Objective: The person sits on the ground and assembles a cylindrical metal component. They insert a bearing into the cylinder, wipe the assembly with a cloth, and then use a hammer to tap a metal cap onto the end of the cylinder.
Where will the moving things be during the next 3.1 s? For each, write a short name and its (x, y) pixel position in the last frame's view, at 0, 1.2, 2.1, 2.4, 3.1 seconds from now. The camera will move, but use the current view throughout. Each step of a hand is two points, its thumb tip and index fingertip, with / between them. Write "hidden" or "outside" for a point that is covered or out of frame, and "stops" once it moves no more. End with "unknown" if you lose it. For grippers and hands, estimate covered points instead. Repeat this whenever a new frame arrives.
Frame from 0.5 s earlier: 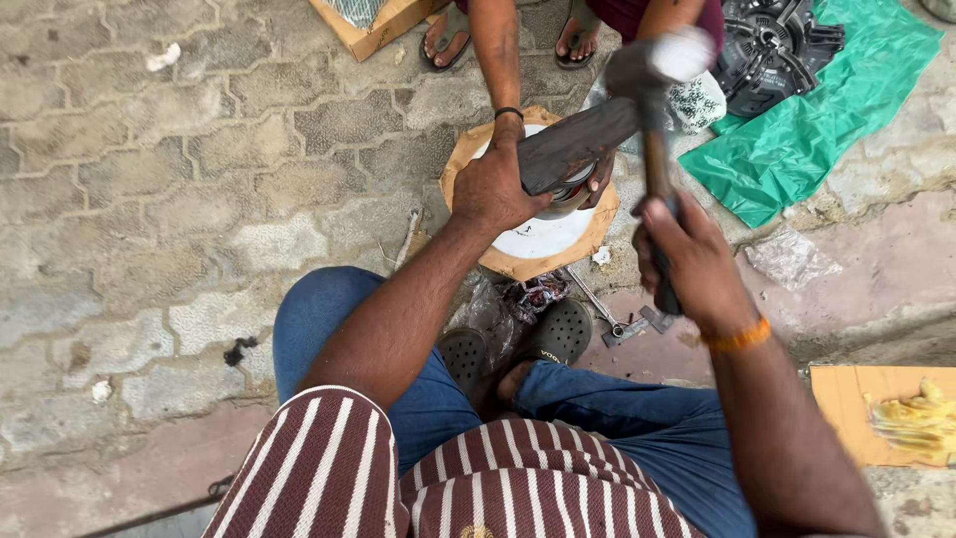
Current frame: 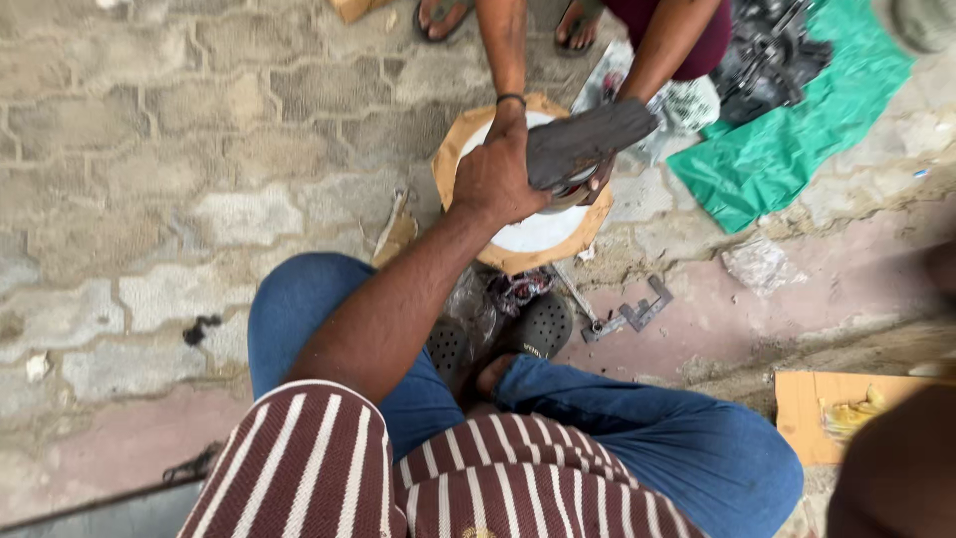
metal hammer with wooden handle: hidden (704, 202) (678, 201) (767, 264) (749, 244)
dark rectangular block: (586, 142) (591, 140) (588, 138) (591, 118) (591, 150)
left hand: (544, 200)/(510, 111) (551, 191)/(524, 118) (548, 182)/(530, 94) (554, 173)/(524, 110) (558, 208)/(516, 122)
right hand: (762, 188)/(735, 220) (707, 269)/(676, 295) (669, 238)/(669, 298) (747, 328)/(716, 349) (753, 311)/(710, 331)

